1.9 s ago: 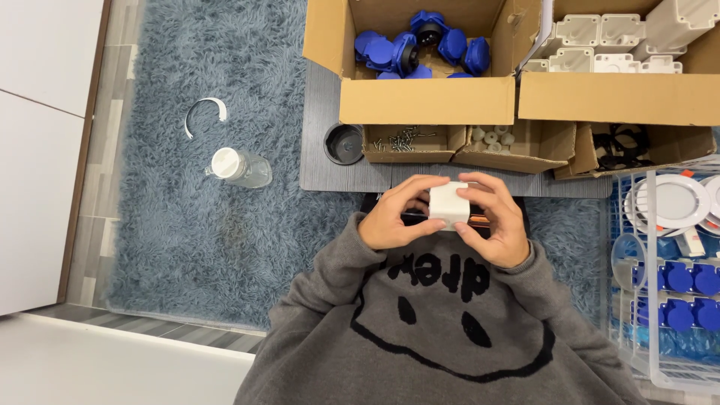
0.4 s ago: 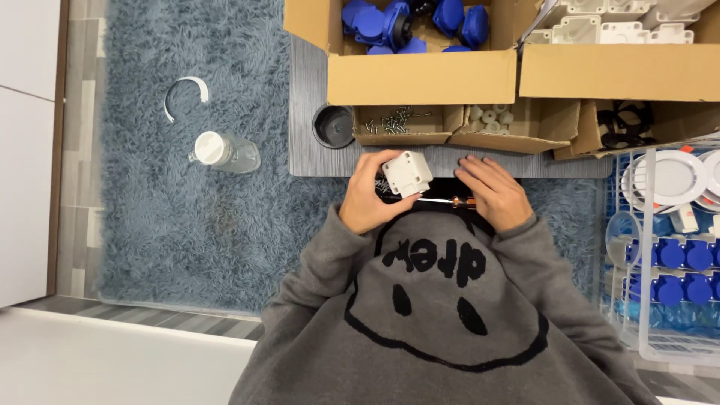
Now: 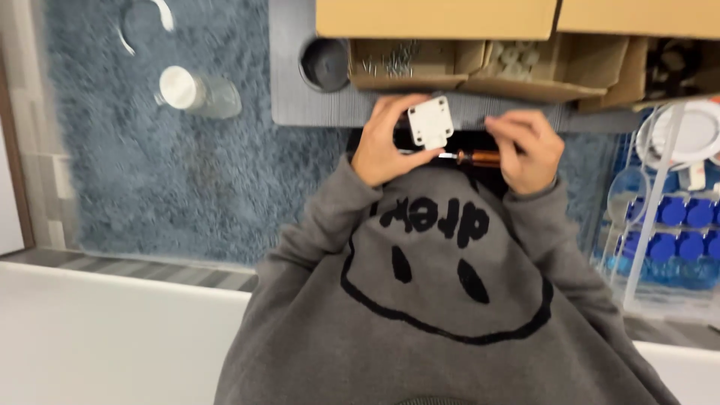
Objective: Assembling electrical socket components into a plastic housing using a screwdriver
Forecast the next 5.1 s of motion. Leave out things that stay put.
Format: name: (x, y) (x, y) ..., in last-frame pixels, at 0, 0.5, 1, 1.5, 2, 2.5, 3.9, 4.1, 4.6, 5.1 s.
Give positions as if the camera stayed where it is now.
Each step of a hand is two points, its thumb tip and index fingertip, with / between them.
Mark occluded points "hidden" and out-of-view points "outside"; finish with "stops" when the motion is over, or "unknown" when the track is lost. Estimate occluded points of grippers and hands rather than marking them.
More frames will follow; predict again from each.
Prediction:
left hand: (439, 150)/(420, 96) (447, 149)/(432, 101) (447, 147)/(433, 102) (446, 148)/(432, 101) (442, 146)/(432, 95) stops
right hand: (496, 122)/(488, 122) (464, 103)/(458, 98) (465, 103)/(455, 97) (459, 106)/(451, 102) (433, 124)/(426, 121) stops

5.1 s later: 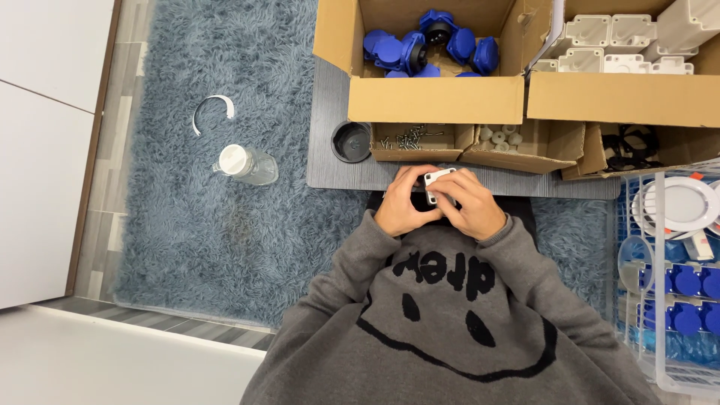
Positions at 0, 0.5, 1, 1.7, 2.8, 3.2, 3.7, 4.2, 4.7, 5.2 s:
white plastic socket housing: (440, 185) (440, 188) (441, 190) (436, 198) (460, 210) (458, 211) (464, 210) (467, 206) (469, 206) (674, 112)
left hand: (444, 210)/(438, 168) (448, 211)/(437, 169) (448, 212)/(437, 170) (449, 214)/(444, 169) (455, 232)/(459, 188) (451, 229)/(452, 182) (460, 236)/(458, 187) (465, 231)/(466, 190) (468, 232)/(471, 195) (460, 208)/(462, 185)
right hand: (434, 190)/(428, 188) (457, 182)/(450, 177) (461, 176)/(453, 171) (474, 183)/(469, 181) (470, 232)/(477, 178) (454, 240)/(460, 202) (463, 230)/(468, 193) (475, 224)/(484, 181) (482, 223)/(482, 177) (667, 130)/outside

